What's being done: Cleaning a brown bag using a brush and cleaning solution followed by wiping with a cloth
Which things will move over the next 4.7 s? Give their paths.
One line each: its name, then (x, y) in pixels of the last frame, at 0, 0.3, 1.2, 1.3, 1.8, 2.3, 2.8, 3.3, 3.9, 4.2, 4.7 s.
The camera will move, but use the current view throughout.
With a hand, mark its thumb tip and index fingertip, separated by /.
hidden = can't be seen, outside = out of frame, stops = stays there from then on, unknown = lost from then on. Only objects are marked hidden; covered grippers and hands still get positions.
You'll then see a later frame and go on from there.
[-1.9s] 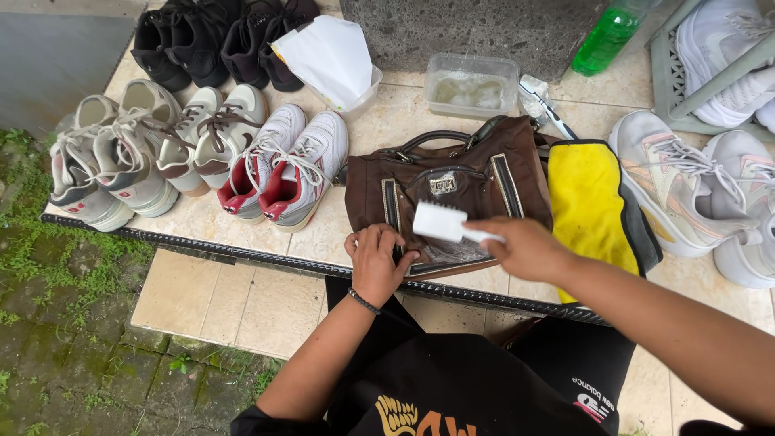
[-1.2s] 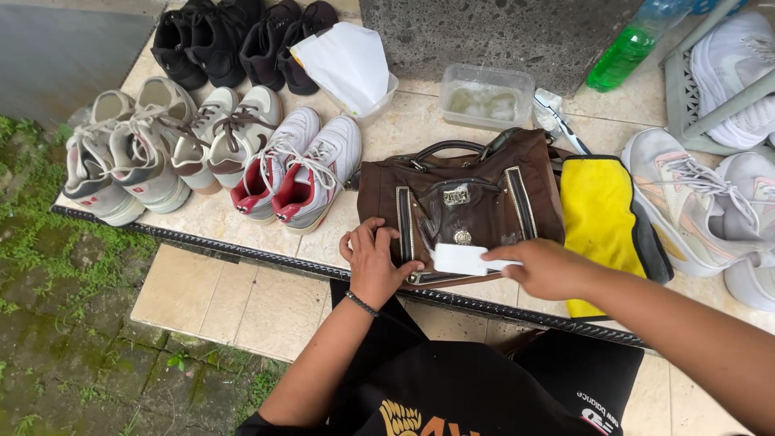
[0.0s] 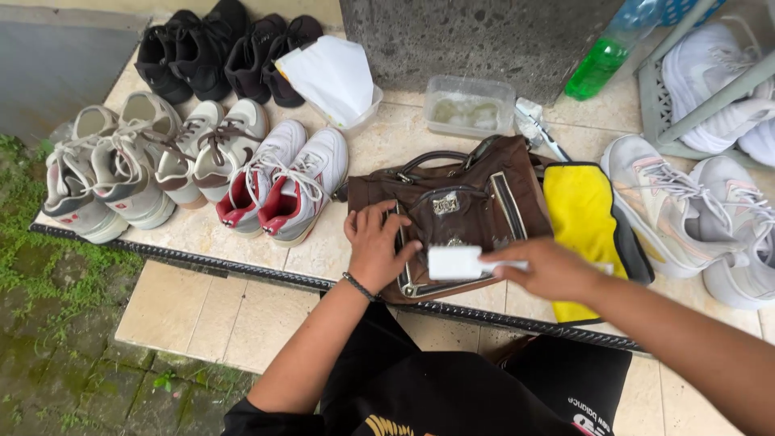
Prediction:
white scrub brush: (484, 264) (529, 218) (474, 233) (491, 233) (517, 227) (505, 256) (498, 246) (531, 224) (529, 272) (502, 245) (484, 245)
left hand: (414, 245)/(404, 226) (420, 249)/(408, 219) (427, 184)/(438, 180) (424, 182)/(437, 182) (430, 195)/(435, 190) (450, 198)/(447, 190) (446, 181)/(443, 184) (447, 180)/(445, 183) (447, 178)/(448, 184) (446, 176)/(445, 185) (442, 183)/(447, 180)
right hand: (506, 269)/(489, 262) (546, 227)/(530, 215) (486, 243)/(470, 232) (503, 243)/(488, 233) (529, 227)/(516, 221) (522, 258)/(506, 255) (513, 256)/(496, 242) (548, 238)/(538, 214) (531, 288)/(525, 259) (503, 259)/(499, 231) (492, 261)/(484, 233)

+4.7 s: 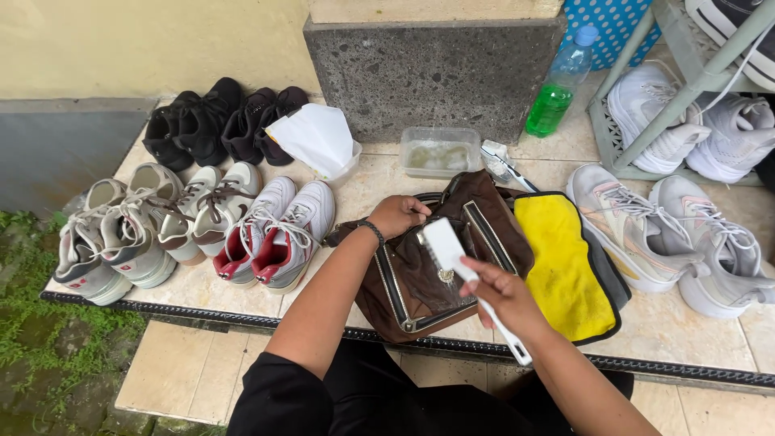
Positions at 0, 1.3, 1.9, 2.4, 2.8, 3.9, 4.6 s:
white scrub brush: (464, 271) (466, 291) (447, 290) (442, 281) (456, 293) (495, 311) (452, 331)
left hand: (424, 218)/(428, 214) (410, 234)/(406, 236) (415, 226)/(412, 230) (415, 224)/(405, 229) (415, 221)/(402, 227) (426, 265)/(426, 266) (431, 259)/(426, 261)
right hand: (472, 285)/(463, 260) (478, 311)/(469, 288) (457, 313)/(445, 282) (447, 300)/(440, 279) (470, 319)/(460, 289) (516, 339)/(497, 308) (473, 343)/(453, 325)

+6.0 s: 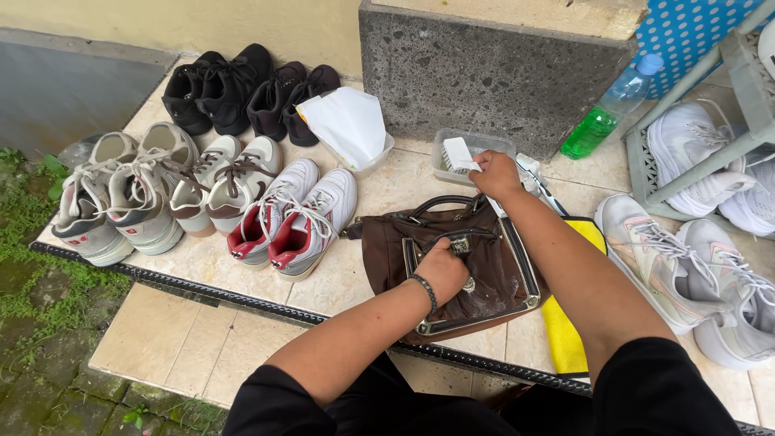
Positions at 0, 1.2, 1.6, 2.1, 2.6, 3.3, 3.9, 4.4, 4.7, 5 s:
white scrub brush: (476, 170) (474, 172) (475, 170) (488, 139) (489, 158) (511, 162) (445, 312) (440, 301) (469, 346) (457, 318)
left hand: (450, 272)/(447, 282) (451, 273)/(449, 281) (452, 274)/(450, 281) (449, 274)/(448, 280) (448, 273)/(446, 280) (452, 278)/(453, 276) (399, 245)/(400, 240) stops
right hand: (472, 174)/(474, 164) (472, 177)/(473, 167) (472, 176)/(474, 166) (488, 148)/(494, 133) (491, 163)/(491, 150) (519, 179)/(519, 162) (447, 332)/(446, 309) (442, 316)/(443, 295) (480, 365)/(473, 340) (464, 337)/(459, 313)

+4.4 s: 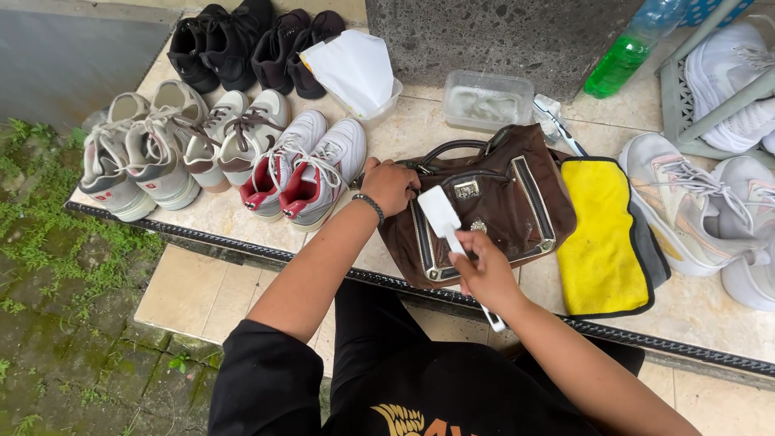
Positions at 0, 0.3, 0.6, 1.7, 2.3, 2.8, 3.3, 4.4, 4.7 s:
white scrub brush: (454, 241) (483, 284) (471, 257) (467, 266) (478, 277) (466, 277) (467, 236) (471, 246) (487, 266)
left hand: (414, 192)/(414, 187) (415, 193)/(415, 184) (411, 195)/(412, 185) (429, 180)/(432, 178) (421, 200)/(420, 194) (418, 193)/(419, 186) (412, 189)/(414, 179) stops
right hand: (456, 256)/(457, 236) (494, 301)/(487, 278) (478, 276)/(473, 253) (476, 284)/(467, 260) (486, 302)/(480, 281) (473, 299)/(469, 273) (473, 259)/(472, 235) (486, 266)/(473, 240) (506, 287)/(487, 260)

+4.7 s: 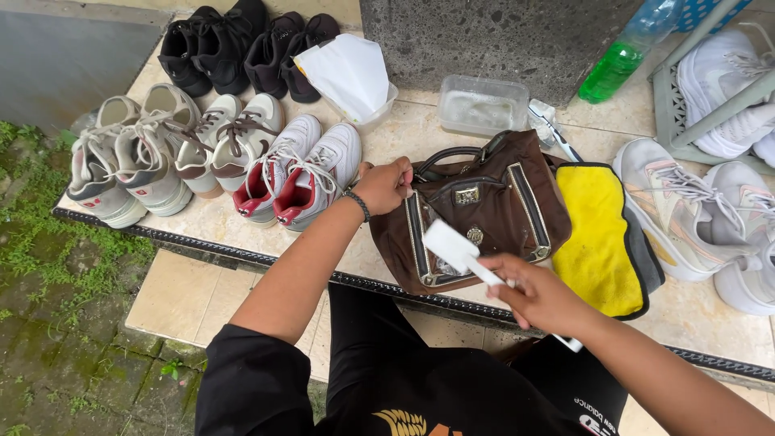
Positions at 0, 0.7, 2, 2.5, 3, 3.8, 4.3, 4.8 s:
white scrub brush: (481, 270) (484, 281) (473, 278) (487, 251) (491, 249) (481, 267) (500, 230) (543, 180)
right hand: (500, 291)/(480, 264) (501, 297)/(481, 282) (493, 292)/(474, 273) (507, 266)/(492, 252) (515, 267)/(501, 258) (501, 273)/(481, 266) (515, 243)/(501, 229) (562, 196)/(554, 173)

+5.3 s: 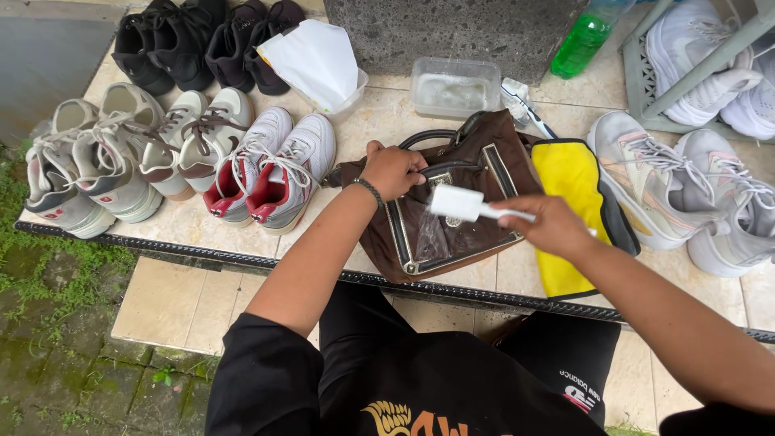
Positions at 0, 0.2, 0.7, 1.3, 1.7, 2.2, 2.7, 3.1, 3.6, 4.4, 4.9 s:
white scrub brush: (489, 211) (466, 253) (486, 212) (535, 138) (536, 140) (501, 151) (503, 154) (524, 161) (535, 158) (485, 152) (466, 167)
left hand: (422, 179)/(421, 170) (425, 178)/(423, 169) (424, 175)/(423, 167) (448, 184)/(450, 164) (452, 184)/(448, 190) (436, 192)/(430, 178) (444, 183)/(440, 177) (446, 191)/(434, 160) (447, 206)/(445, 197) (456, 246)/(447, 209) (458, 245)/(446, 209)
right hand: (505, 228)/(497, 213) (481, 261)/(469, 252) (502, 227)/(492, 214) (541, 155)/(541, 137) (536, 154)/(537, 134) (509, 162)/(504, 147) (508, 166)/(511, 148) (528, 173)/(531, 158) (543, 168)/(542, 158) (495, 155)/(490, 148) (476, 175)/(470, 164)

